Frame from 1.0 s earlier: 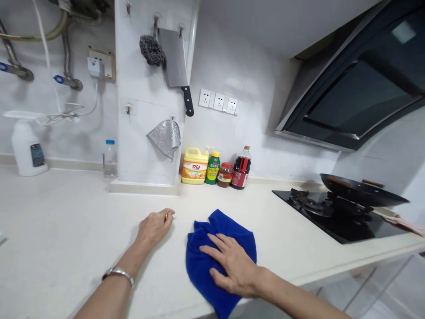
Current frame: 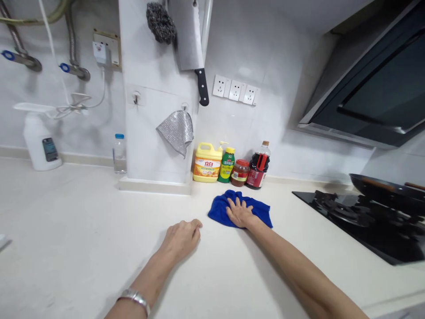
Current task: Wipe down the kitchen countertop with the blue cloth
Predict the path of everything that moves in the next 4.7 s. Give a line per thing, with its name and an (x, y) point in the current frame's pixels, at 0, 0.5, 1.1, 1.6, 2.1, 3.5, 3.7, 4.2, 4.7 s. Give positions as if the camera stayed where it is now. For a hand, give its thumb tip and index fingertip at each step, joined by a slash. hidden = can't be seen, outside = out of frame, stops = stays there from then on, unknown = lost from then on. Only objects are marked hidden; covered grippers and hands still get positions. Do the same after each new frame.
blue cloth: (240, 210) (208, 196) (211, 203) (216, 228) (221, 227) (226, 193) (245, 199) (246, 173) (256, 284)
left hand: (195, 228)/(200, 227) (194, 232)/(200, 228) (190, 224)/(194, 213) (199, 230)/(193, 225) (197, 246)/(199, 234) (189, 173)/(185, 175) (201, 141)/(196, 144) (200, 160)/(197, 161) (215, 299)/outside
right hand: (226, 208)/(228, 199) (197, 195)/(198, 188) (199, 204)/(201, 194) (234, 220)/(229, 211) (249, 238)/(244, 231) (270, 181)/(260, 175) (300, 165)/(288, 161) (288, 172)/(280, 170) (325, 316)/(305, 308)

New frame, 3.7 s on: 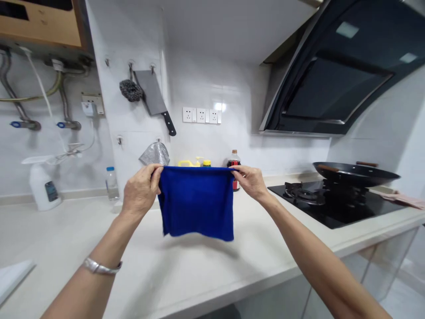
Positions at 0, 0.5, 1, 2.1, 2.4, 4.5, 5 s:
blue cloth: (197, 201) (202, 183) (207, 252) (200, 231) (202, 231) (228, 204) (208, 255)
left hand: (161, 171)/(162, 171) (166, 181)/(168, 181) (177, 261)/(159, 277) (185, 230)/(186, 230) (186, 228)/(187, 229) (169, 240)/(163, 229) (160, 236)/(163, 226)
right hand: (232, 172)/(227, 170) (230, 177)/(226, 176) (252, 264)/(243, 263) (221, 221)/(220, 225) (221, 223)/(220, 225) (214, 200)/(217, 195) (190, 270)/(183, 248)

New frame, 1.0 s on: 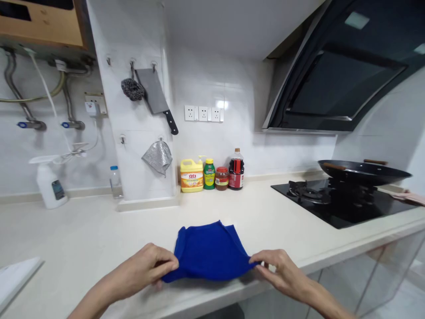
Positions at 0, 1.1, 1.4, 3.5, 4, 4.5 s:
blue cloth: (210, 253) (203, 231) (205, 231) (231, 203) (211, 255) (284, 249)
left hand: (180, 262)/(162, 277) (187, 230)/(189, 229) (189, 227)/(190, 229) (172, 239)/(167, 228) (164, 235)/(166, 225) (166, 236)/(168, 225)
right hand: (256, 265)/(246, 264) (223, 221)/(223, 224) (224, 222)/(223, 225) (217, 199)/(220, 194) (193, 269)/(186, 247) (271, 254)/(261, 238)

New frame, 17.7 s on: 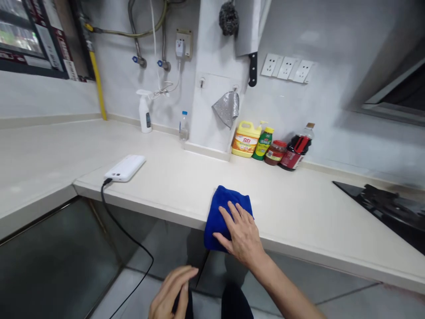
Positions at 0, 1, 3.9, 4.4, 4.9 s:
blue cloth: (228, 218) (264, 227) (284, 233) (223, 218) (185, 205)
right hand: (218, 232)/(221, 208) (259, 246)/(256, 213) (276, 252)/(280, 218) (214, 238)/(218, 200) (173, 220)/(176, 184)

